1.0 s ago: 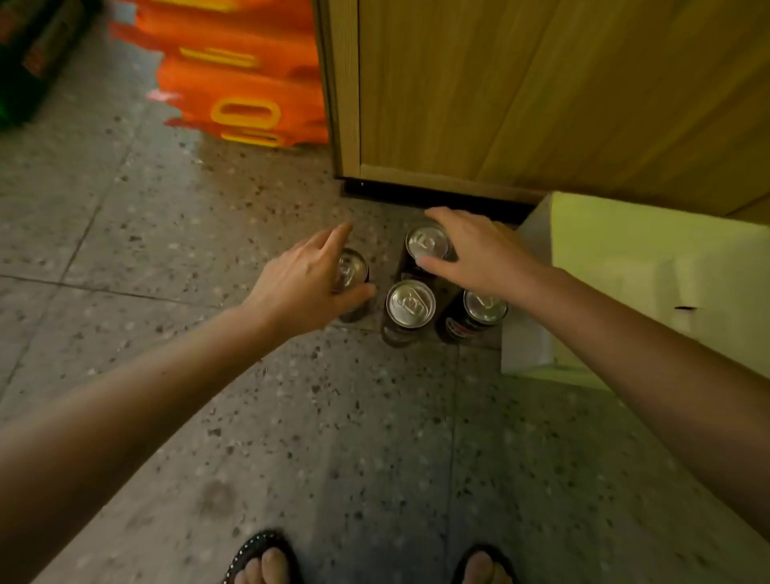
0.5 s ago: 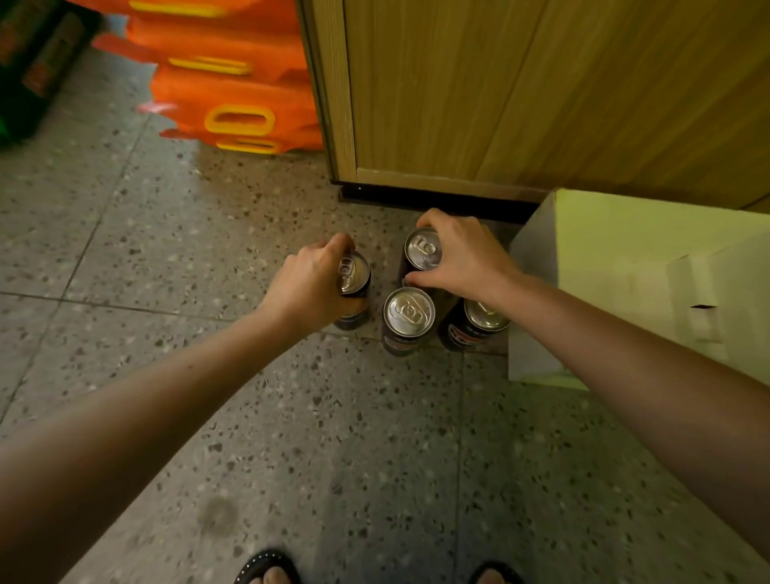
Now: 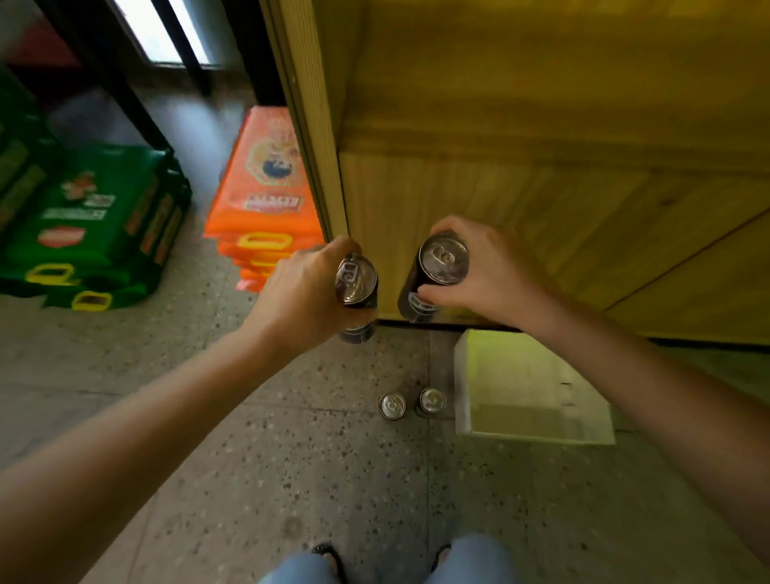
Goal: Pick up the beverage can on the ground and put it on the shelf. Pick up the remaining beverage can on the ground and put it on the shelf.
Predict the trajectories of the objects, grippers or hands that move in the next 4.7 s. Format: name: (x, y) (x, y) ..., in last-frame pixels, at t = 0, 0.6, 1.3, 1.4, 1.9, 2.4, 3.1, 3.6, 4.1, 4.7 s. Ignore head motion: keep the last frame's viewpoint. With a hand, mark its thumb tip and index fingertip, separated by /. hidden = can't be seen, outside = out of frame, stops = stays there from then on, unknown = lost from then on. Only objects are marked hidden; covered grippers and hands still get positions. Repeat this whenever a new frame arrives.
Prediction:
black Pepsi can: (356, 299) hidden hidden hidden hidden hidden outside outside stops
black Pepsi can: (433, 277) hidden hidden hidden hidden hidden outside outside stops

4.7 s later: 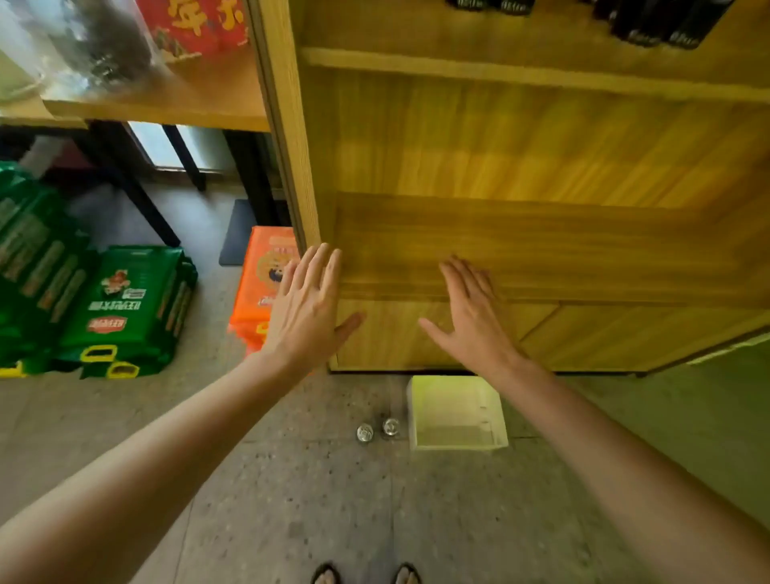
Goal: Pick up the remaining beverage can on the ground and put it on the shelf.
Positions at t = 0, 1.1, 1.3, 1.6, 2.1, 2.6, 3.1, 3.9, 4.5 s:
black Pepsi can: (365, 432) (367, 440) (368, 440) (367, 440) (397, 400) (508, 264) outside outside outside
black Pepsi can: (391, 426) (384, 439) (386, 438) (392, 439) (446, 402) (653, 216) outside outside outside
left hand: (367, 314)/(337, 252) (371, 446)/(366, 423) (372, 445)/(367, 424) (372, 444)/(367, 420) (410, 416)/(401, 358) (523, 277)/(514, 168) outside outside (496, 20)/outside
right hand: (415, 319)/(442, 263) (382, 440)/(386, 417) (384, 441)/(386, 419) (390, 441)/(393, 417) (430, 409)/(438, 352) (552, 243)/(574, 116) outside outside outside/(537, 9)

